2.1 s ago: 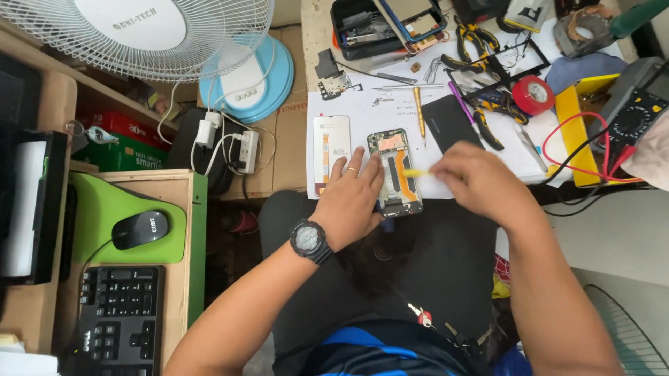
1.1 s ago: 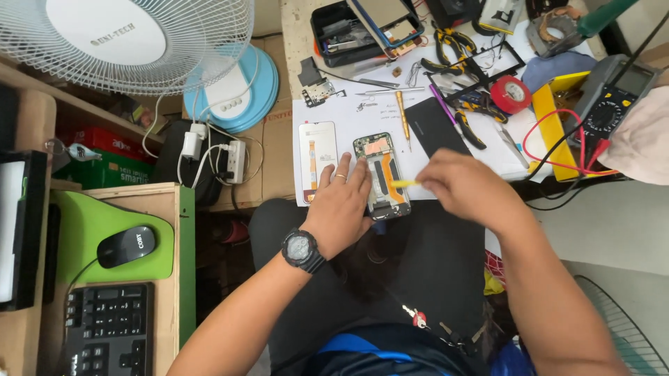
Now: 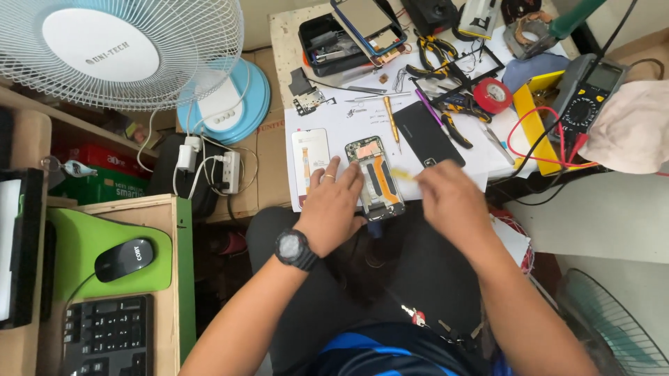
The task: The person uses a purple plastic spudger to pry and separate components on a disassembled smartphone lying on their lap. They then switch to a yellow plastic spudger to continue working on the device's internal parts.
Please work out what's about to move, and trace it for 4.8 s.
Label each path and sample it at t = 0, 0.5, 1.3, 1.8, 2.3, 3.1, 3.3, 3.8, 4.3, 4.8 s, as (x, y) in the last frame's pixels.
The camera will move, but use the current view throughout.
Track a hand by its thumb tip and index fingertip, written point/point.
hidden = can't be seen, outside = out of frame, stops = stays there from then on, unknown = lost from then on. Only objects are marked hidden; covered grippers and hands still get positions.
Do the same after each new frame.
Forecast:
yellow plastic spudger: (409, 178) (389, 175) (396, 179) (392, 188) (392, 187) (415, 196) (411, 198) (437, 175) (382, 173) (389, 159)
left hand: (360, 222)/(359, 177) (357, 216)/(361, 162) (353, 193)/(372, 160) (347, 200)/(372, 158) (341, 199)/(364, 158) (343, 213)/(363, 159) (343, 213)/(364, 159) (346, 216)/(364, 158) (355, 206)/(353, 135) (355, 205)/(351, 132)
right hand: (426, 188)/(420, 186) (401, 179)/(392, 180) (401, 185)/(397, 182) (401, 193)/(394, 190) (403, 190)/(395, 189) (429, 196)/(421, 194) (422, 198)/(414, 196) (452, 179)/(444, 173) (393, 172)/(389, 173) (403, 160)/(397, 160)

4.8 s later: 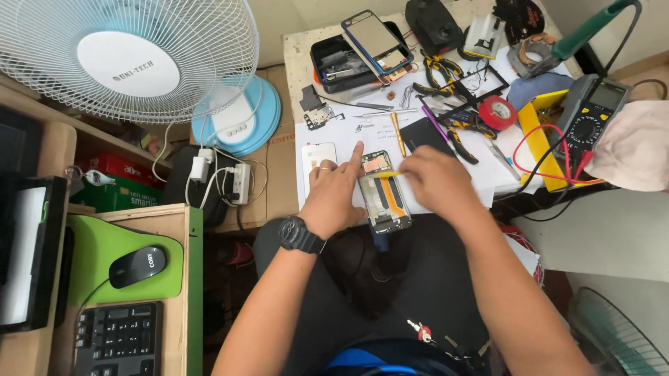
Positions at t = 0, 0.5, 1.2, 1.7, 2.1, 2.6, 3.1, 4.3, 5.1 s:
yellow plastic spudger: (394, 173) (403, 168) (430, 211) (418, 198) (387, 181) (423, 190) (390, 195) (377, 189) (385, 217)
left hand: (360, 218)/(357, 147) (360, 220)/(358, 150) (360, 222)/(359, 153) (361, 224)/(359, 153) (361, 224)/(359, 154) (360, 229)/(358, 159) (378, 231)/(352, 160) (379, 240)/(358, 158) (377, 241)/(358, 159)
right hand: (407, 175)/(402, 175) (420, 174)/(415, 170) (441, 212)/(437, 211) (430, 198)/(426, 197) (398, 187)/(393, 184) (438, 197)/(432, 192) (399, 197)/(393, 193) (385, 189)/(378, 190) (393, 212)/(385, 210)

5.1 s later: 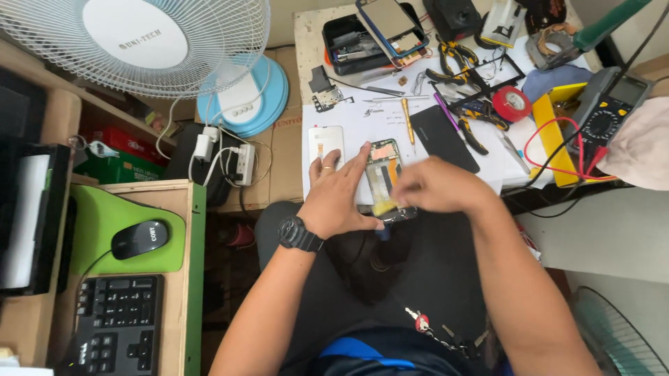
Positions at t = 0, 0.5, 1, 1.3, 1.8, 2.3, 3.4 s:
yellow plastic spudger: (390, 205) (389, 202) (382, 171) (404, 207) (429, 204) (424, 203) (402, 229)
left hand: (381, 229)/(366, 144) (382, 228)/(367, 144) (381, 228)/(367, 145) (379, 230)/(369, 147) (379, 206)/(370, 146) (363, 167)/(370, 149) (403, 236)/(392, 227)
right hand: (399, 201)/(391, 198) (399, 198)/(390, 195) (393, 172)/(384, 168) (417, 205)/(408, 200) (415, 208)/(421, 195) (414, 206)/(415, 198) (415, 235)/(401, 232)

